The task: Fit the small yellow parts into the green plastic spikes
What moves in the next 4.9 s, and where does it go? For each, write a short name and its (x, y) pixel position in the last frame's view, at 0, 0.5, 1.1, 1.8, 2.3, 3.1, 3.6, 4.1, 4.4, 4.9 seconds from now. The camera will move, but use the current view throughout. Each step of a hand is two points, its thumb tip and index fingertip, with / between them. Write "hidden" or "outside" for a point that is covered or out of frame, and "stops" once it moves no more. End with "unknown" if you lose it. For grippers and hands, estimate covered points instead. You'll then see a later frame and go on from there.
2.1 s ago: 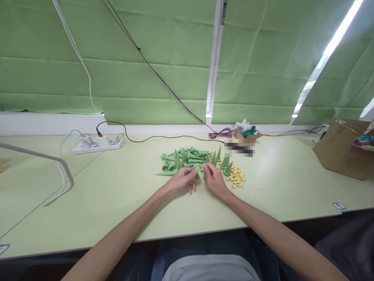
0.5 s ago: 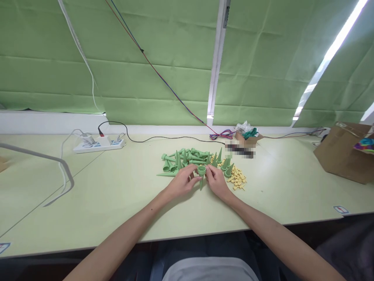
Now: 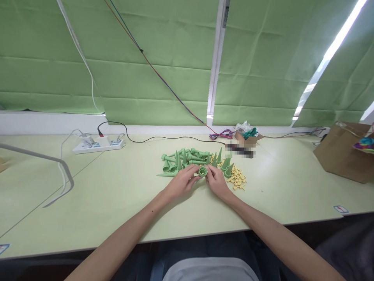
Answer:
left hand: (199, 176)/(203, 172) (197, 174)/(204, 169) (199, 164)/(199, 180) (201, 170)/(199, 178) (201, 173)/(195, 181) (200, 175)/(198, 179) (198, 173)/(199, 174) (200, 167)/(198, 178) (201, 166)/(200, 180) (203, 171)/(199, 181)

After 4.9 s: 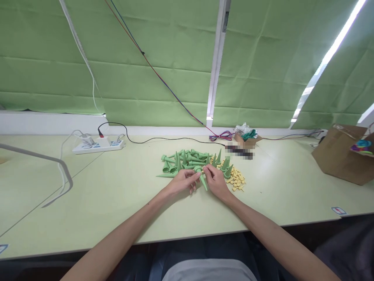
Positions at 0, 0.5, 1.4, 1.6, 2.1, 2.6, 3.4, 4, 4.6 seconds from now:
left hand: (202, 172)/(199, 182) (204, 178)/(196, 181) (201, 178)/(199, 176) (201, 178)/(199, 173) (200, 178)/(200, 173) (197, 178)/(201, 174) (195, 179)/(202, 178) (198, 166)/(195, 180) (202, 172)/(195, 181)

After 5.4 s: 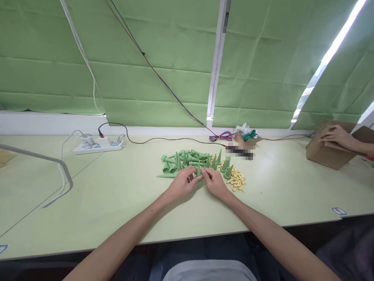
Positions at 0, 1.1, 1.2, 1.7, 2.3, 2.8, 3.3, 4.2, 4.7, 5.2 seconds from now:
left hand: (201, 176)/(197, 180) (199, 173)/(202, 171) (197, 170)/(199, 172) (201, 171)/(198, 184) (202, 176)/(195, 182) (203, 178)/(195, 180) (203, 178)/(196, 180) (197, 178)/(201, 179) (195, 174)/(196, 172) (201, 170)/(202, 179)

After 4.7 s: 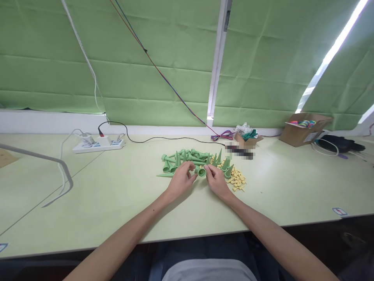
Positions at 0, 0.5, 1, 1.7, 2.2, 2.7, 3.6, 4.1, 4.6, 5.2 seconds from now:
left hand: (196, 174)/(196, 172) (201, 169)/(202, 178) (203, 174)/(197, 180) (201, 176)/(197, 179) (201, 177)/(204, 177) (201, 169)/(197, 175) (205, 178)/(199, 180) (203, 179)/(199, 174) (199, 178)/(203, 174) (195, 177)/(205, 174)

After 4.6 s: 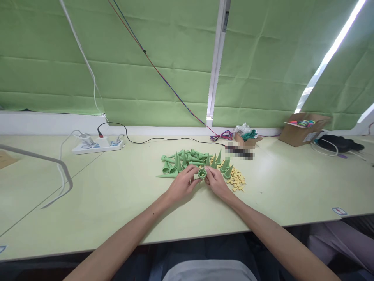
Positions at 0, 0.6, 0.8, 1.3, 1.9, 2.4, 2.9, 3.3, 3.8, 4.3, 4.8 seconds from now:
left hand: (199, 179)/(202, 174) (195, 177)/(205, 174) (193, 178)/(203, 171) (200, 166)/(196, 177) (202, 173)/(195, 178) (203, 176)/(195, 181) (200, 178)/(200, 181) (201, 178)/(198, 183) (203, 177)/(197, 184) (202, 170)/(200, 178) (199, 168)/(198, 178)
right hand: (205, 168)/(207, 178) (203, 169)/(207, 178) (203, 168)/(206, 178) (205, 166)/(206, 175) (203, 169)/(206, 178) (202, 170)/(207, 180) (202, 169)/(207, 181) (201, 170)/(207, 180) (201, 171)/(207, 181) (201, 170)/(205, 180) (198, 175)/(205, 182)

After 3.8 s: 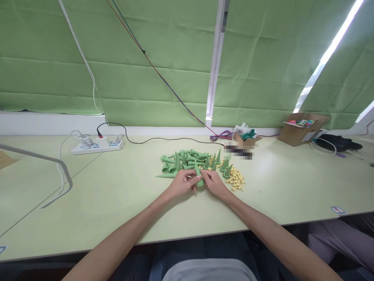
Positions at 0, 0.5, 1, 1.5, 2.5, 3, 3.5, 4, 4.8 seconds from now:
green plastic spike: (199, 176) (197, 173) (196, 174) (197, 173) (197, 173) (197, 172) (195, 171) (193, 171) (192, 171)
left hand: (203, 177)/(196, 184) (202, 170)/(199, 178) (199, 168)/(197, 178) (199, 169)/(198, 181) (199, 168)/(199, 182) (199, 168)/(199, 179) (198, 169)/(194, 177) (195, 169)/(192, 175) (195, 172)/(191, 177)
right hand: (201, 170)/(206, 181) (200, 170)/(205, 179) (197, 175)/(204, 182) (196, 179)/(202, 184) (195, 180)/(199, 185) (193, 180)/(201, 184) (195, 180)/(202, 184) (198, 176)/(197, 178) (205, 174)/(201, 172)

